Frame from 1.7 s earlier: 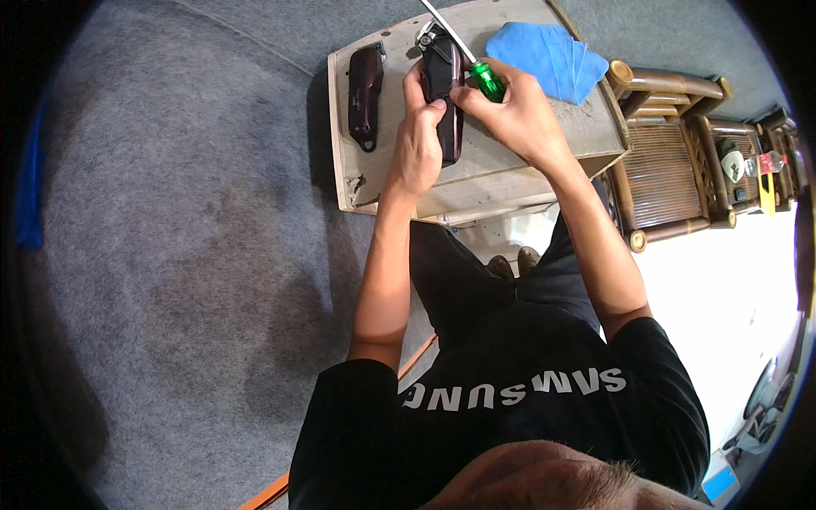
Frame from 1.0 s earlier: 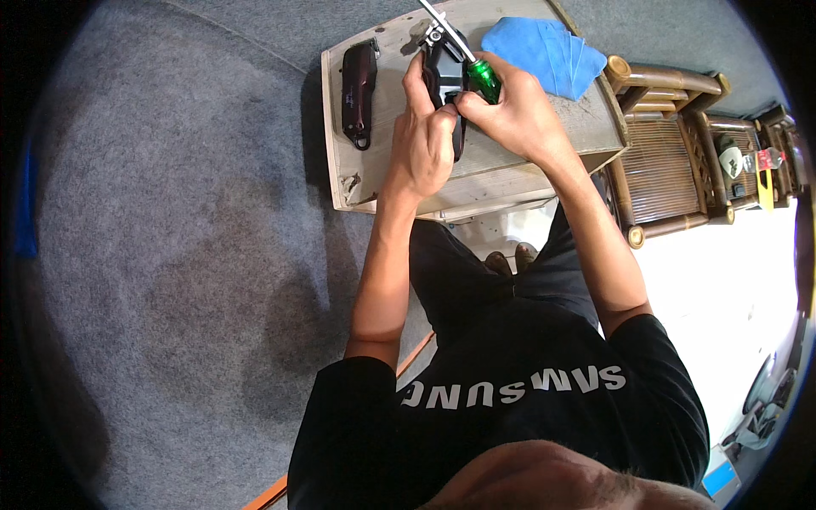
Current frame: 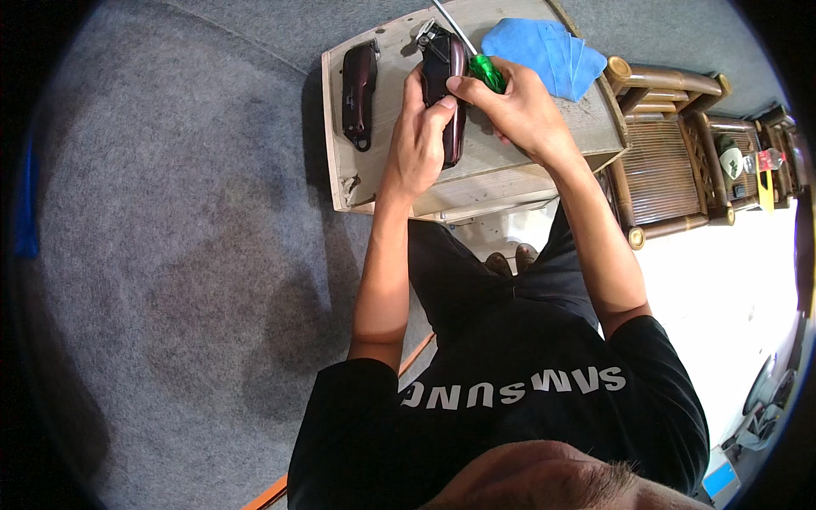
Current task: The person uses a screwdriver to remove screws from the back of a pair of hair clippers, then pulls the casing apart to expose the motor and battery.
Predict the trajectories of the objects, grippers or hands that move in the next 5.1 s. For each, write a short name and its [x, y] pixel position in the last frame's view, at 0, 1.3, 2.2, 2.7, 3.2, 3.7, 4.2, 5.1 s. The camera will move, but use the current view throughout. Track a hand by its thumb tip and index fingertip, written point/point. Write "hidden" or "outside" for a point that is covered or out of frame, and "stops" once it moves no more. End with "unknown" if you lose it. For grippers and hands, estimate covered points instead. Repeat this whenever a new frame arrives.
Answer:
hair clipper body with blue battery: [442, 92] [396, 95] [391, 93] [393, 92] [395, 93] [395, 93] [393, 93] [428, 112]
green-handled screwdriver: [476, 59] [468, 69] [488, 26] [475, 32] [468, 59] [485, 3] outside [540, 53]
long maroon clipper casing cover: [454, 130] [479, 118] [486, 58] [464, 41] [482, 65] stops
small black clipper cover plate: [436, 68] [440, 87] [443, 82] [443, 82] [440, 72] [454, 19] [392, 11] hidden
left hand: [442, 100]/[442, 68] [428, 86]/[408, 77] [434, 90]/[402, 82] [436, 88]/[408, 80] [435, 87]/[404, 77] [431, 81]/[410, 78] [424, 82]/[403, 79] [423, 94]/[447, 85]
right hand: [451, 85]/[471, 94] [456, 87]/[460, 88] [471, 43]/[495, 38] [470, 48]/[497, 33] [453, 89]/[473, 79] [484, 28]/[473, 1] [406, 15]/outside [549, 76]/[548, 55]

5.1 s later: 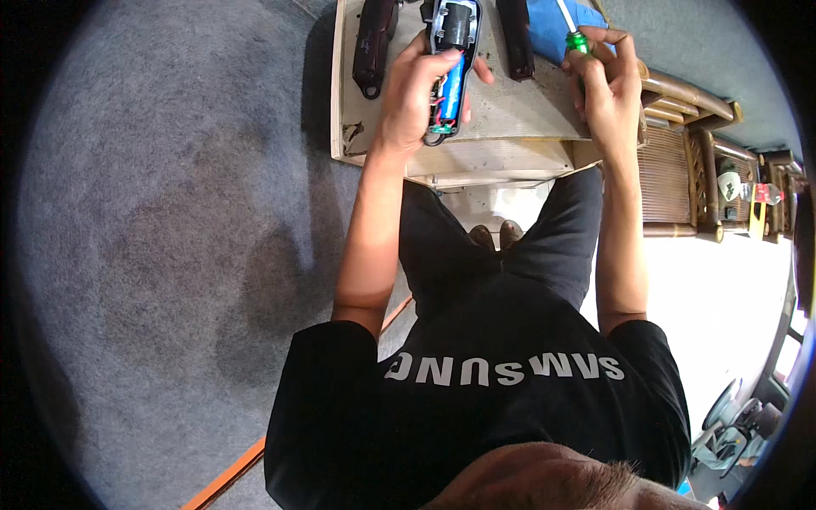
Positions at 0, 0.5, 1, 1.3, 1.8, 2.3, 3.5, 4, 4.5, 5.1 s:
hair clipper body with blue battery: [449, 69] [428, 66] [419, 66] [418, 66] [418, 67] [421, 67] [412, 67] [415, 66] [408, 69] [397, 73]
green-handled screwdriver: [574, 36] [524, 66] [525, 72] [527, 73] [526, 73] [527, 71] [522, 74] [523, 73] [526, 65] [513, 71]
left hand: [449, 49]/[473, 46] [387, 38]/[448, 47] [374, 42]/[442, 43] [372, 40]/[443, 40] [374, 41]/[442, 45] [376, 40]/[445, 44] [370, 40]/[439, 48] [372, 40]/[437, 48] [364, 50]/[427, 52] [374, 55]/[405, 56]
right hand: [578, 58]/[581, 40] [539, 86]/[530, 61] [540, 89]/[534, 66] [540, 90]/[534, 67] [538, 87]/[533, 68] [541, 86]/[534, 67] [540, 92]/[532, 70] [538, 91]/[531, 69] [543, 83]/[535, 64] [531, 91]/[525, 72]

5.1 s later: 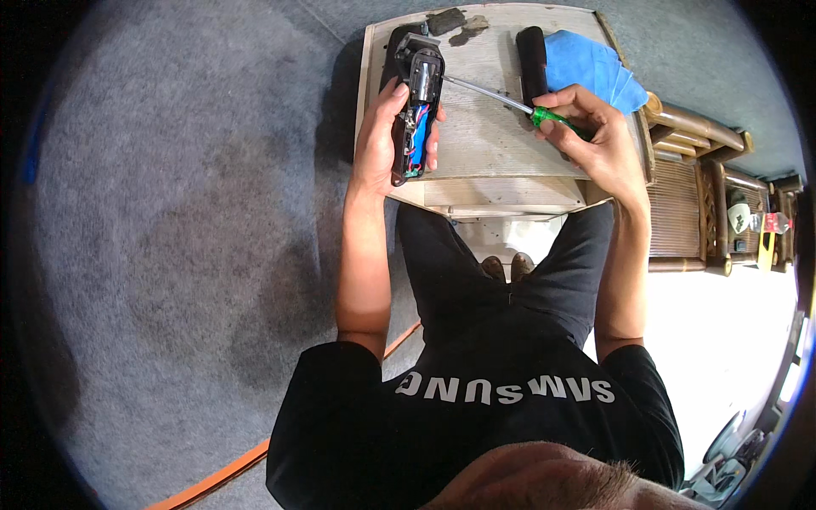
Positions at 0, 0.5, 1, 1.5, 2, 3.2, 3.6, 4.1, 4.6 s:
hair clipper body with blue battery: [418, 107] [420, 109] [433, 114] [442, 120] [435, 118] stops
green-handled screwdriver: [528, 110] [528, 109] [533, 118] [545, 129] [546, 123] [543, 115] stops
left hand: [398, 88]/[427, 90] [405, 90]/[431, 90] [429, 93]/[447, 103] [441, 104]/[457, 115] [431, 95]/[449, 120] [423, 92]/[444, 114] stops
right hand: [544, 130]/[540, 110] [544, 127]/[539, 108] [555, 123]/[543, 111] [548, 139]/[533, 122] [558, 127]/[558, 96] [552, 131]/[554, 86] [560, 128]/[559, 73] [558, 124]/[565, 75] [558, 129]/[568, 76]

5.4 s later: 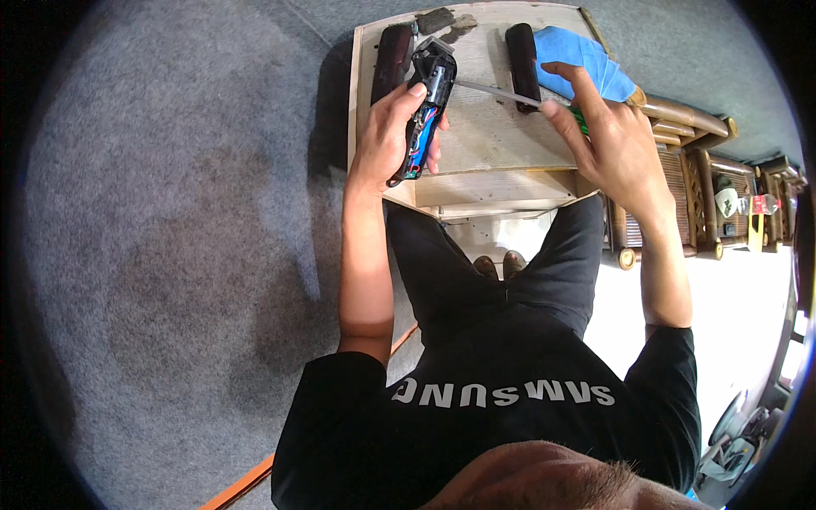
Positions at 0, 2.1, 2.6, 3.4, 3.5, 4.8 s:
hair clipper body with blue battery: [426, 110] [422, 108] [419, 110] [425, 112] [426, 111] [444, 113]
green-handled screwdriver: [537, 105] [518, 78] [532, 78] [523, 117] [524, 116] [545, 114]
left hand: [417, 87]/[436, 112] [412, 81]/[437, 109] [403, 81]/[434, 107] [416, 89]/[439, 106] [418, 90]/[439, 108] [450, 93]/[456, 116]
right hand: [549, 114]/[552, 68] [512, 98]/[522, 88] [530, 95]/[536, 70] [527, 135]/[517, 110] [528, 133]/[517, 109] [560, 121]/[556, 84]

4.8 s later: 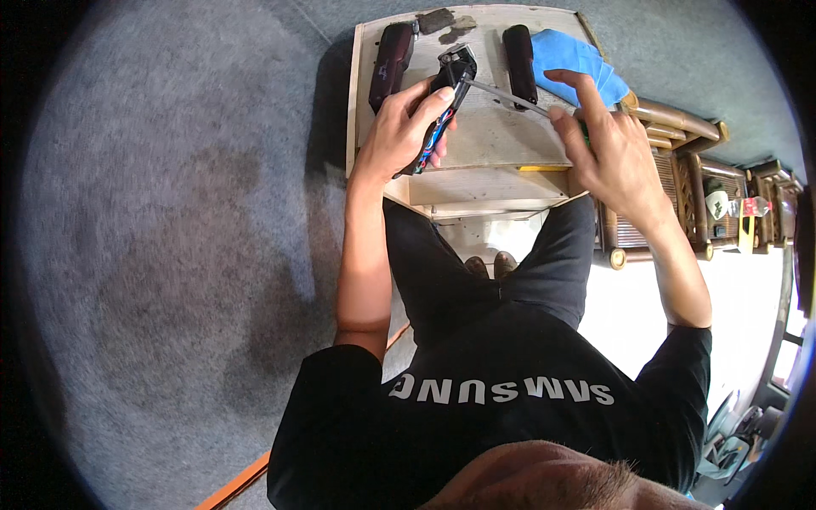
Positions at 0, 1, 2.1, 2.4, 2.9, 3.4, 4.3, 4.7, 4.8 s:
hair clipper body with blue battery: [444, 110] [440, 107] [435, 106] [436, 106] [433, 107] [436, 107] [433, 110] stops
green-handled screwdriver: [542, 112] [542, 107] [536, 103] [538, 101] [538, 102] [541, 103] [534, 100] stops
left hand: [450, 91]/[454, 114] [445, 88]/[452, 106] [439, 85]/[448, 105] [440, 85]/[449, 103] [436, 86]/[446, 104] [439, 86]/[448, 104] [434, 85]/[444, 106] [427, 82]/[439, 103] [424, 81]/[438, 102]
right hand: [556, 119]/[554, 84] [555, 120]/[550, 71] [547, 112]/[548, 64] [551, 114]/[548, 66] [550, 116]/[546, 66] [558, 116]/[556, 61] [547, 115]/[549, 78] [540, 109]/[551, 89] [537, 110]/[549, 89]

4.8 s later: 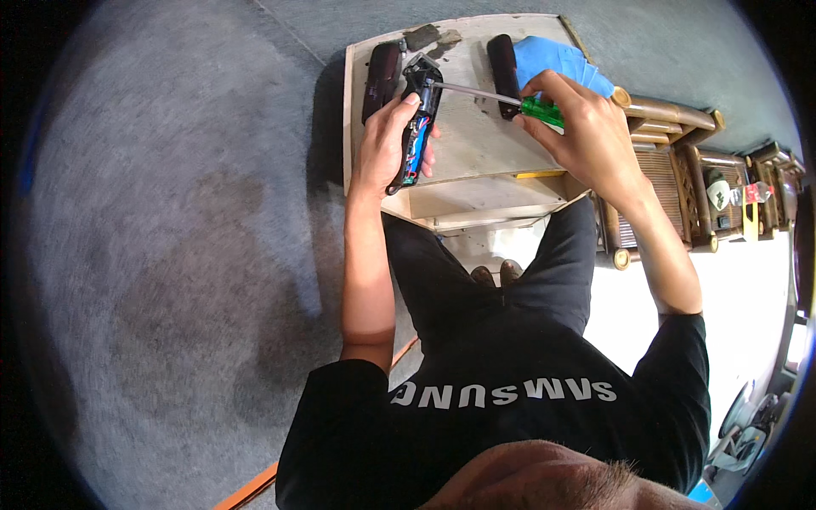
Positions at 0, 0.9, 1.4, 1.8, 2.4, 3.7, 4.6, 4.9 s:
green-handled screwdriver: [516, 102] [448, 80] [442, 80] [443, 82] [462, 24] [501, 140] [516, 142] [518, 133]
left hand: [413, 97]/[429, 117] [420, 96]/[432, 108] [418, 97]/[433, 109] [419, 96]/[433, 109] [401, 89]/[430, 118] [405, 96]/[428, 110] [435, 104]/[443, 121] [433, 101]/[442, 120]
right hand: [523, 117]/[534, 95] [436, 94]/[450, 87] [437, 97]/[441, 81] [439, 99]/[443, 82] [463, 40]/[474, 29] [510, 160]/[506, 141] [521, 151]/[505, 125] [531, 139]/[526, 108]

